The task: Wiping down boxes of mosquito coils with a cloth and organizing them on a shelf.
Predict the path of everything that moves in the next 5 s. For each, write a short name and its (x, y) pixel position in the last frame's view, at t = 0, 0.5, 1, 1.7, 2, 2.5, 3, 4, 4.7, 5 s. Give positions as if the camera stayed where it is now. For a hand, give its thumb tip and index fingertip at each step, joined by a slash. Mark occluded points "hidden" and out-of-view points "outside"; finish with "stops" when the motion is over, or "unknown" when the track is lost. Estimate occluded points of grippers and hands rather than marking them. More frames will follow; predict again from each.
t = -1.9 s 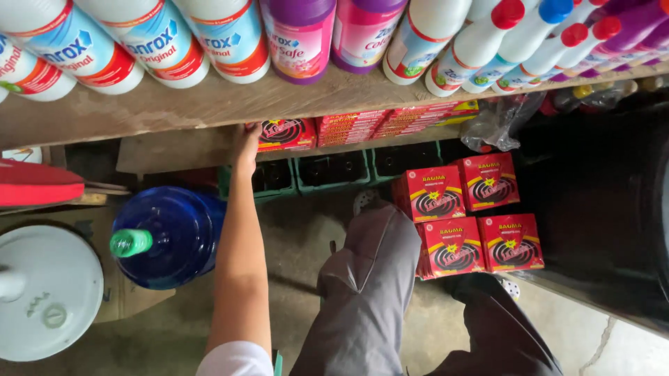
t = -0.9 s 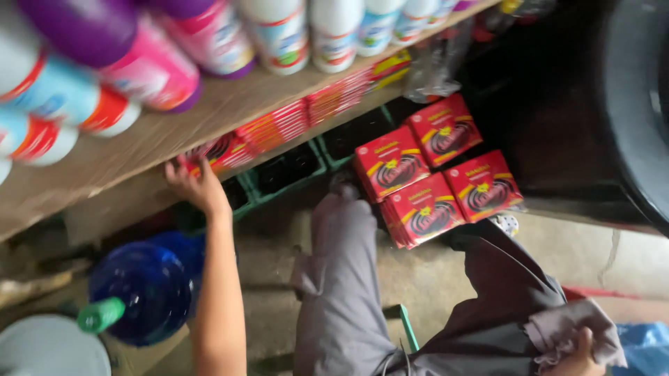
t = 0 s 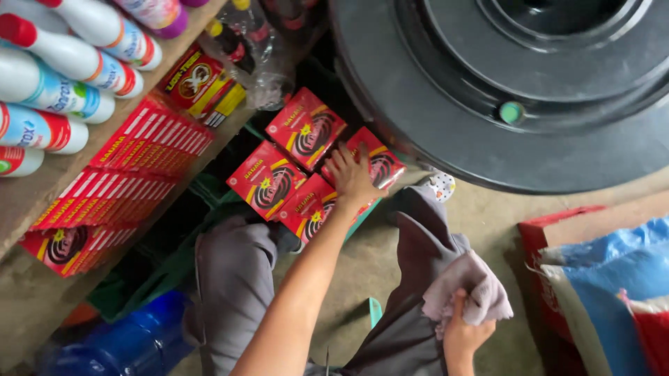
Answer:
red mosquito coil box: (371, 162) (371, 210) (333, 290) (327, 279) (334, 257) (345, 260) (341, 272) (338, 301) (320, 290) (353, 307)
pale lilac cloth: (467, 292) (451, 291) (428, 286) (346, 340) (334, 353) (342, 363) (372, 353) (351, 346) (349, 341) (327, 337)
left hand: (385, 193)/(359, 142) (382, 244)/(351, 181) (284, 319)/(327, 302) (296, 289)/(334, 267) (307, 289)/(328, 267) (312, 278)/(350, 265) (284, 272)/(343, 263) (288, 290)/(335, 269) (257, 283)/(312, 267) (289, 297)/(326, 283)
right hand: (460, 292)/(461, 298) (448, 288)/(466, 283) (424, 283)/(443, 268) outside/(306, 337) outside/(303, 341) outside/(301, 349) (313, 375)/(340, 330) (299, 355)/(316, 307) (304, 371)/(313, 325) (282, 373)/(282, 323)

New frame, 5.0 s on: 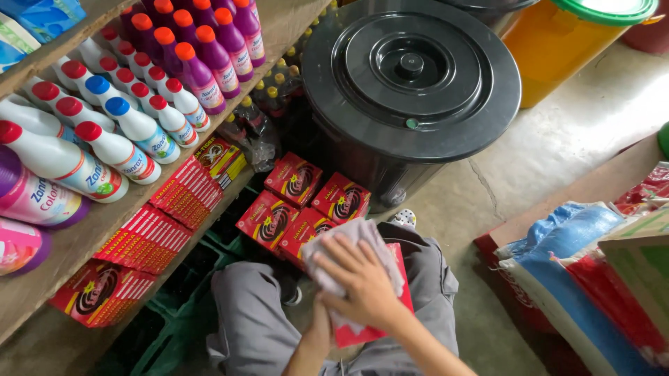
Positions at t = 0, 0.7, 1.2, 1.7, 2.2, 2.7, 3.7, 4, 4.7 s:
red mosquito coil box: (366, 295) (351, 291) (366, 288) (369, 277) (367, 289) (355, 280) (354, 259) (355, 271) (337, 261)
pale lilac cloth: (350, 263) (373, 254) (385, 254) (360, 266) (368, 283) (355, 285) (361, 271) (372, 243) (363, 261)
left hand: (314, 280)/(340, 267) (305, 268)/(341, 253) (324, 270)/(356, 257) (314, 272)/(348, 252) (319, 274)/(352, 267) (309, 273)/(337, 256) (303, 248)/(344, 234) (312, 261)/(346, 241) (297, 254)/(334, 238)
right hand: (323, 301)/(318, 256) (344, 278)/(350, 237) (352, 278)/(358, 237) (330, 312)/(333, 258) (342, 330)/(338, 276) (334, 317)/(329, 273) (341, 301)/(335, 256) (341, 265)/(345, 223) (336, 284)/(337, 239)

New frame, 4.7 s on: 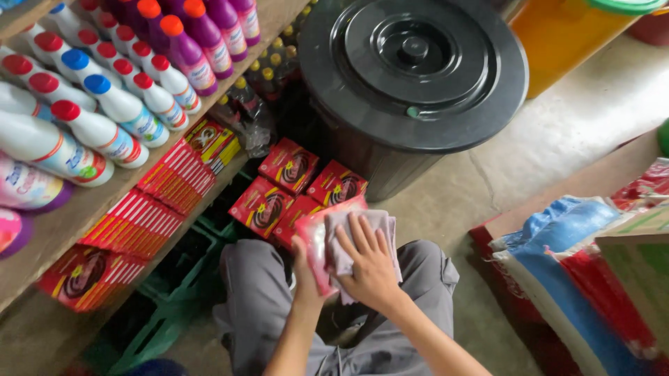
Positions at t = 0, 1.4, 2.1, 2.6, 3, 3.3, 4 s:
red mosquito coil box: (334, 245) (328, 233) (357, 280) (350, 273) (364, 270) (357, 248) (361, 248)
pale lilac cloth: (362, 247) (345, 256) (369, 234) (369, 231) (365, 234) (385, 211) (390, 217)
left hand: (294, 237)/(332, 221) (319, 240)/(327, 225) (342, 274)/(346, 251) (339, 268)/(343, 249) (351, 256)/(353, 243) (334, 240)/(337, 233) (338, 242)/(337, 229)
right hand: (334, 269)/(337, 224) (338, 276)/(349, 240) (355, 233)/(359, 217) (353, 228)/(355, 217) (347, 228)/(353, 220) (376, 205)/(376, 202) (378, 209)/(380, 205)

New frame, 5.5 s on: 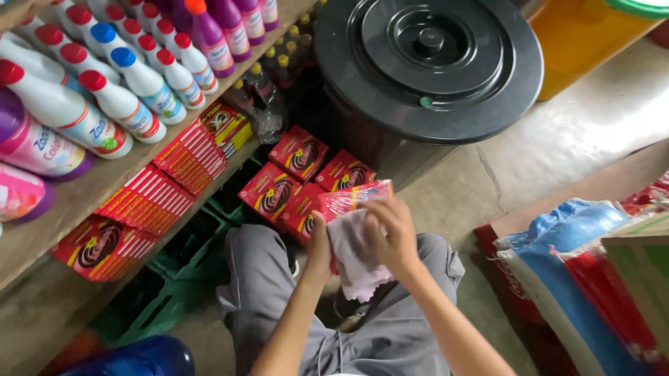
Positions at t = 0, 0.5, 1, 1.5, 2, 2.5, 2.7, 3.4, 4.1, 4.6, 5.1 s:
red mosquito coil box: (355, 225) (368, 232) (376, 239) (376, 240) (376, 242) (354, 236) (358, 239) (364, 264) (338, 219) (340, 229) (331, 215)
pale lilac cloth: (360, 254) (379, 263) (389, 267) (388, 268) (389, 271) (365, 259) (366, 249) (350, 226) (374, 243) (374, 225) (328, 230)
left hand: (312, 213)/(344, 210) (332, 214)/(359, 207) (363, 231)/(367, 216) (368, 238)/(368, 221) (366, 242)/(367, 221) (337, 226)/(347, 219) (323, 221)/(345, 214) (338, 243)/(347, 229) (318, 215)/(319, 205) (319, 216)/(320, 208) (312, 233)/(334, 210)
right hand: (366, 222)/(363, 205) (373, 206)/(372, 197) (376, 206)/(376, 199) (377, 203)/(377, 203) (369, 210)/(379, 209) (346, 266)/(346, 225) (345, 280)/(345, 228) (337, 224)/(346, 205) (371, 227)/(367, 223) (366, 208)/(364, 198) (306, 250)/(325, 205)

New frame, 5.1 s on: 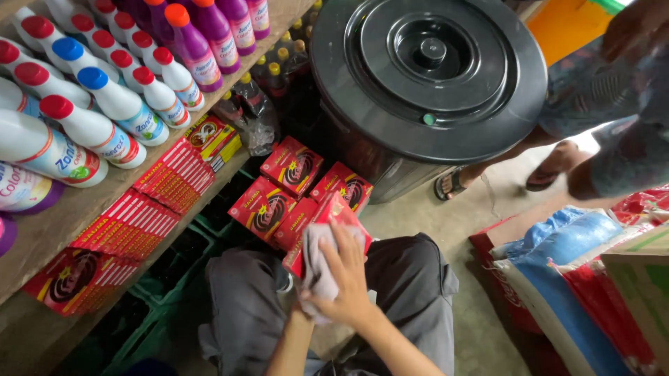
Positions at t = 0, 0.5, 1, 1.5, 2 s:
red mosquito coil box: (326, 242) (306, 253) (293, 252) (333, 256) (345, 234)
pale lilac cloth: (326, 266) (314, 285) (330, 251) (342, 223) (349, 293)
left hand: (307, 263)/(329, 237) (296, 293)/(307, 254) (290, 264)/(312, 235) (311, 268)/(334, 249) (342, 248)/(324, 220)
right hand: (302, 288)/(322, 240) (296, 301)/(306, 255) (314, 264)/(325, 225) (325, 241)/(333, 203) (338, 293)/(347, 267)

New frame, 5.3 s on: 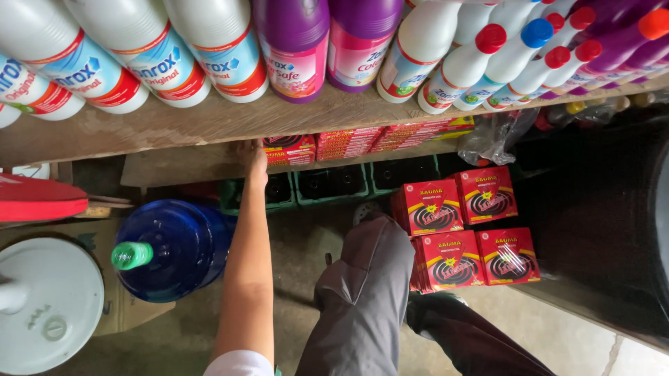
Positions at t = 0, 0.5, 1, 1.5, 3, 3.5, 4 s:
red mosquito coil box: (286, 140) (287, 141) (288, 139) (350, 124) stops
red mosquito coil box: (452, 259) (452, 259) (452, 259) (452, 259) (442, 236) (548, 314) (536, 304)
pale lilac cloth: hidden hidden hidden outside outside (577, 338) (598, 317)
left hand: (257, 135)/(249, 131) (256, 135)/(245, 131) (257, 131)/(244, 128) (376, 203)/(373, 192) (428, 244)/(425, 238) (520, 321)/(546, 311) (509, 262)/(550, 278)

